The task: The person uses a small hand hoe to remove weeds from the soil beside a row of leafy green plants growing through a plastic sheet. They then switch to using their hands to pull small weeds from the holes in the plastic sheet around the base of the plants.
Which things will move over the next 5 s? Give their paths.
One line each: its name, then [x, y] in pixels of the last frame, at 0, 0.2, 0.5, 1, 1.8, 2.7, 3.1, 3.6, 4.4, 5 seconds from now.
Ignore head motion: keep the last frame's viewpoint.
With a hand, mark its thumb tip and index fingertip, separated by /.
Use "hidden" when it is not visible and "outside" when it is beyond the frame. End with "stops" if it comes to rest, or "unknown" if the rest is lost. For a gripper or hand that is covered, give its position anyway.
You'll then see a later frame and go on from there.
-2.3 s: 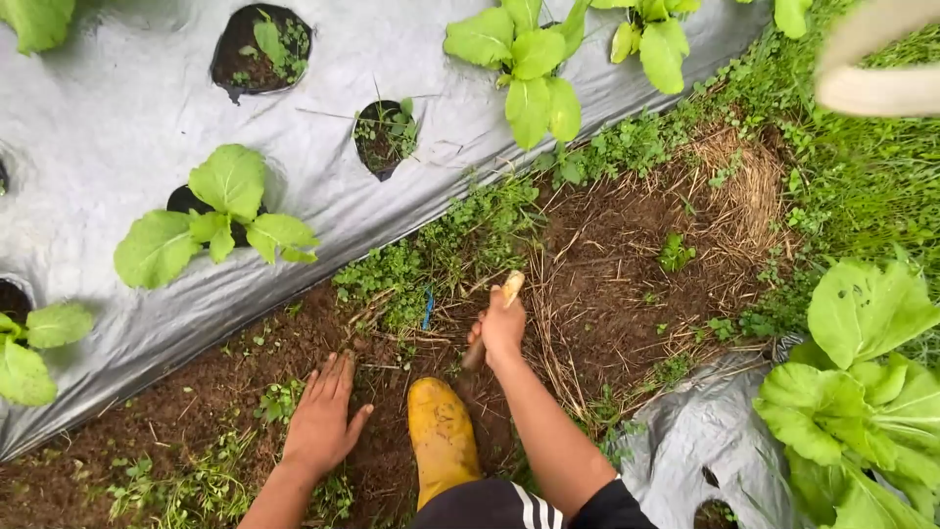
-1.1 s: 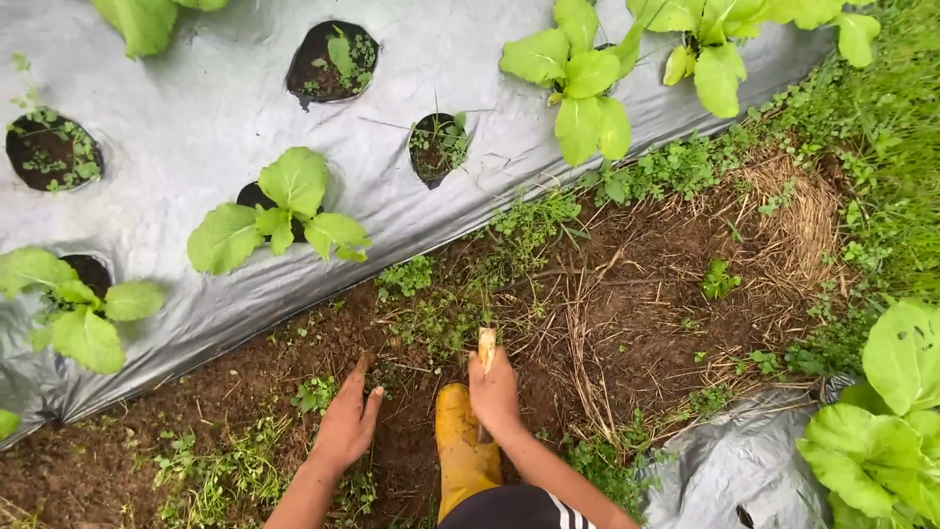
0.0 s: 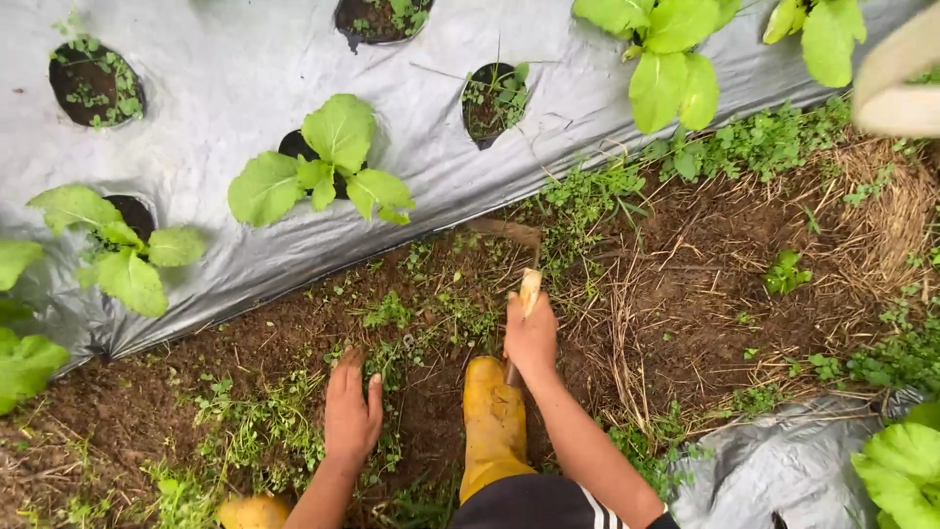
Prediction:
small hand hoe with wooden handle: [530, 285] [471, 317] [472, 304] [509, 284] [588, 322] [686, 273] [673, 272] [645, 276] [611, 281] [610, 273]
left hand: [377, 376]/[362, 352] [369, 373]/[356, 362] [365, 368]/[358, 360] [360, 367]/[360, 355] [361, 373]/[358, 358] [358, 371]/[353, 363] stops
right hand: [514, 298]/[513, 307] [470, 341]/[481, 332] [471, 328]/[476, 321] [499, 301]/[508, 303] [578, 330]/[574, 342] [663, 269]/[659, 264] [648, 269]/[643, 270] [618, 273]/[617, 273] [586, 290]/[580, 294] [581, 274]/[581, 271]

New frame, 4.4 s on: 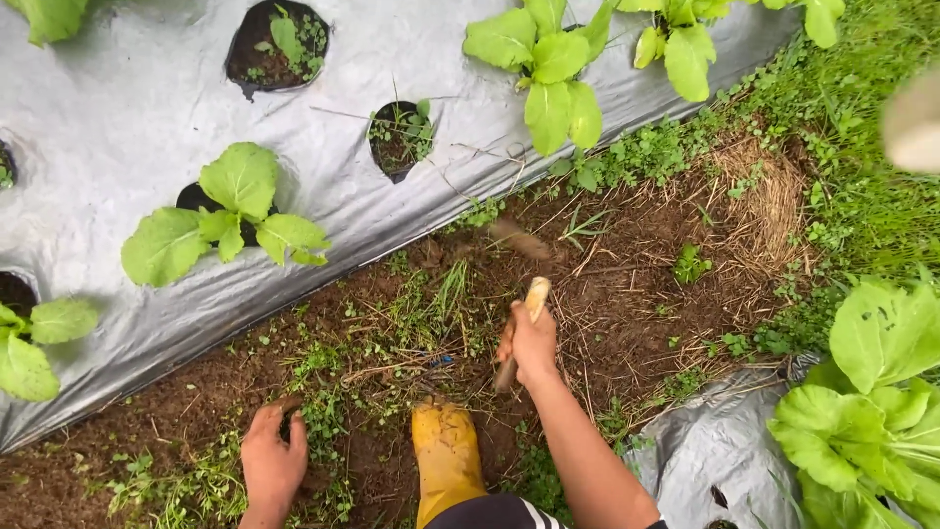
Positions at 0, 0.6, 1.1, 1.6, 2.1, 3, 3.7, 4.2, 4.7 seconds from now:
small hand hoe with wooden handle: [538, 294] [536, 286] [495, 294] [461, 322] [488, 309] [488, 352] [450, 320] [429, 331] [464, 305]
left hand: [295, 417]/[291, 407] [291, 419]/[293, 407] [292, 419]/[293, 418] [292, 417]/[289, 409] [290, 420]/[293, 408] [350, 392]/[343, 356] [328, 411]/[310, 394] [352, 414]/[325, 378] [348, 413]/[328, 384]
right hand: [517, 305]/[511, 310] [510, 290]/[510, 287] [472, 312]/[471, 311] [452, 343]/[450, 339] [474, 328]/[472, 332] [477, 365]/[478, 368] [438, 337]/[443, 339] [423, 350]/[436, 349] [452, 315]/[460, 322]

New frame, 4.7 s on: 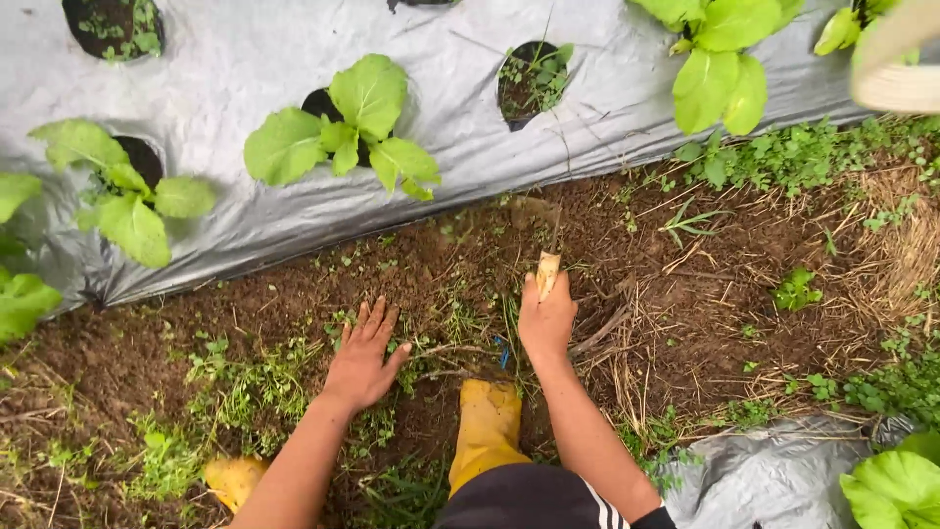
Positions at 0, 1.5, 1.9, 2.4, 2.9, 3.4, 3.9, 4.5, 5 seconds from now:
small hand hoe with wooden handle: [546, 270] [467, 285] [452, 281] [420, 276] [443, 277] [389, 283] [406, 276] [623, 309] [614, 370]
left hand: [412, 347]/[395, 314] [411, 366]/[399, 357] [410, 362]/[399, 357] [405, 369]/[396, 360] [405, 370]/[396, 359] [406, 372]/[398, 362] [408, 378]/[398, 367] [452, 329]/[445, 285] [474, 347]/[468, 312]
right hand: [533, 277]/[538, 286] [471, 305]/[480, 296] [458, 293]/[466, 288] [430, 292]/[439, 275] [445, 294]/[456, 278] [407, 297]/[412, 285] [419, 297]/[425, 274] [616, 312]/[598, 333] [602, 375]/[595, 385]

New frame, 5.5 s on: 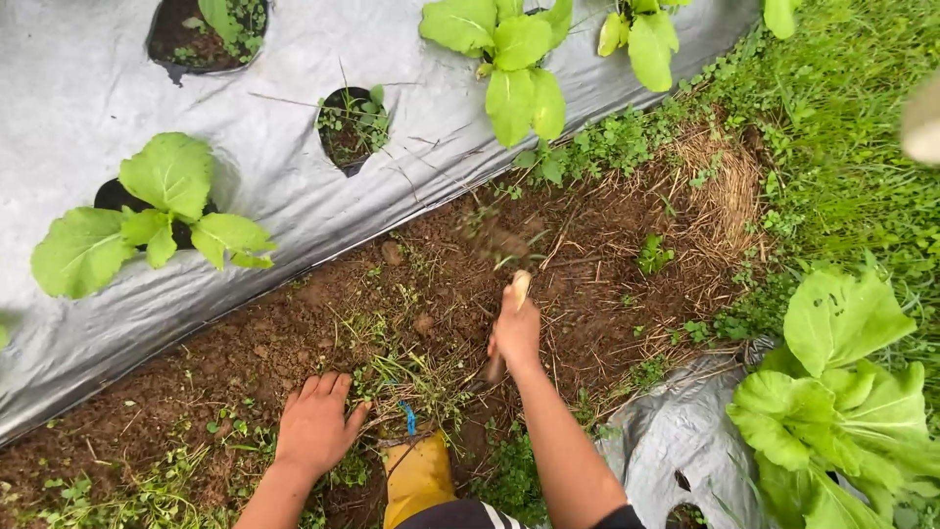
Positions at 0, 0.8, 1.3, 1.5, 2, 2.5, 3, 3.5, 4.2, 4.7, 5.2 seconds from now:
small hand hoe with wooden handle: [520, 287] [431, 346] [459, 345] [514, 289] [459, 301] [428, 297] [403, 305] [450, 343] [469, 294] [592, 284] [517, 378]
right hand: [510, 291]/[497, 309] [422, 362]/[429, 380] [448, 362]/[454, 369] [497, 296]/[492, 307] [445, 311]/[442, 324] [420, 312]/[414, 325] [390, 320]/[387, 333] [443, 360]/[446, 374] [457, 305]/[451, 322] [590, 295]/[574, 297] [517, 390]/[517, 403]

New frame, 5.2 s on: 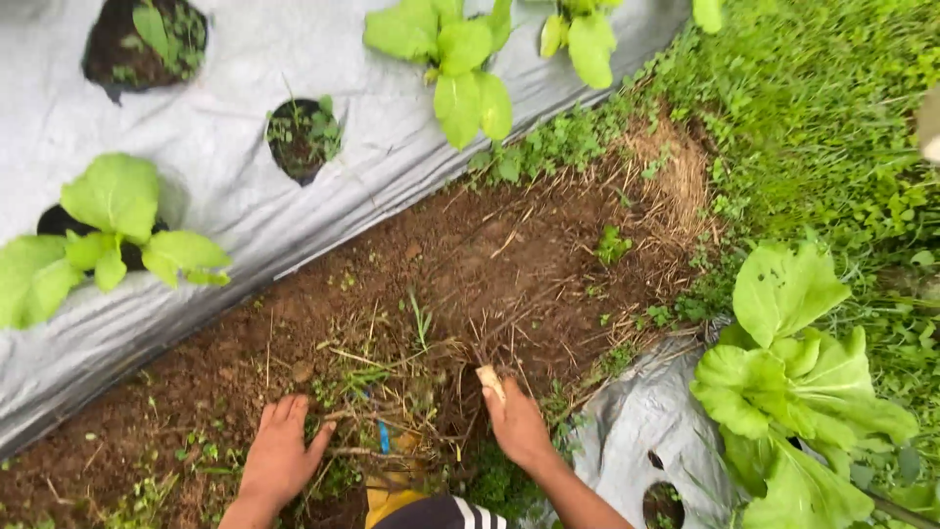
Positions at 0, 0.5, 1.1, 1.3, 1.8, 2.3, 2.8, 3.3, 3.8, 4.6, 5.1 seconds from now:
small hand hoe with wooden handle: [488, 379] [546, 224] [514, 283] [448, 381] [471, 374] hidden hidden hidden hidden hidden hidden
left hand: [331, 423]/[302, 397] [329, 425]/[300, 398] [328, 424]/[300, 398] [331, 427]/[305, 395] [205, 441]/[192, 419] outside outside outside outside outside outside
right hand: [488, 391]/[489, 404] [534, 228]/[523, 229] [508, 290]/[504, 311] [442, 401]/[454, 405] [461, 393]/[480, 392] [451, 356]/[460, 303] outside outside outside outside outside

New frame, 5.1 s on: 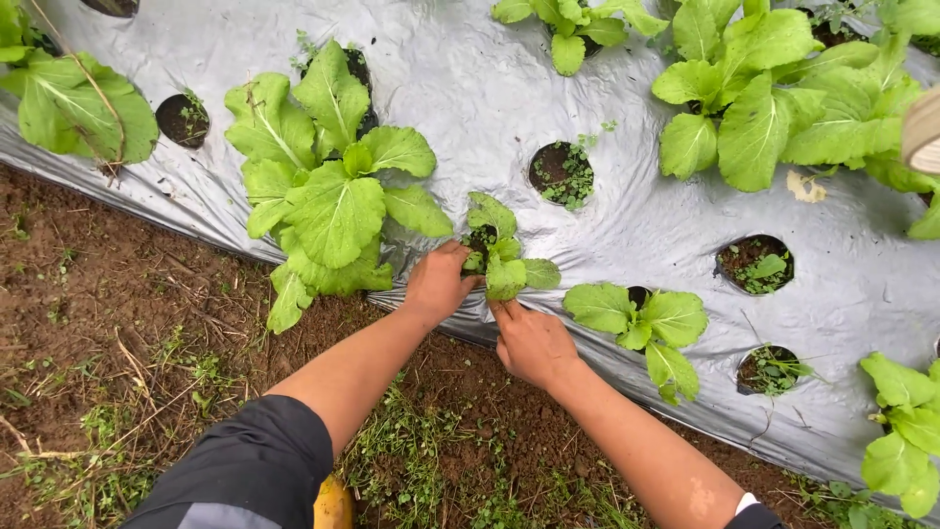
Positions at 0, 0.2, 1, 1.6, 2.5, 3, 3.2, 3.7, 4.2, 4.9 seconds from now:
left hand: [472, 278]/[466, 251] [461, 275]/[465, 257] [470, 242]/[468, 250] [472, 239]/[468, 242] [471, 232]/[469, 239] [467, 236]/[470, 238] [476, 233]/[469, 234] [423, 368]/[420, 353] [462, 235]/[469, 235] [458, 290]/[468, 270]
right hand: [499, 339]/[497, 309] [498, 339]/[495, 307] [497, 339]/[499, 316] [495, 339]/[497, 313] [496, 336]/[498, 314] [503, 343]/[493, 307] [507, 347]/[496, 307] [505, 335]/[497, 305] [514, 344]/[494, 312] [572, 404]/[568, 389]

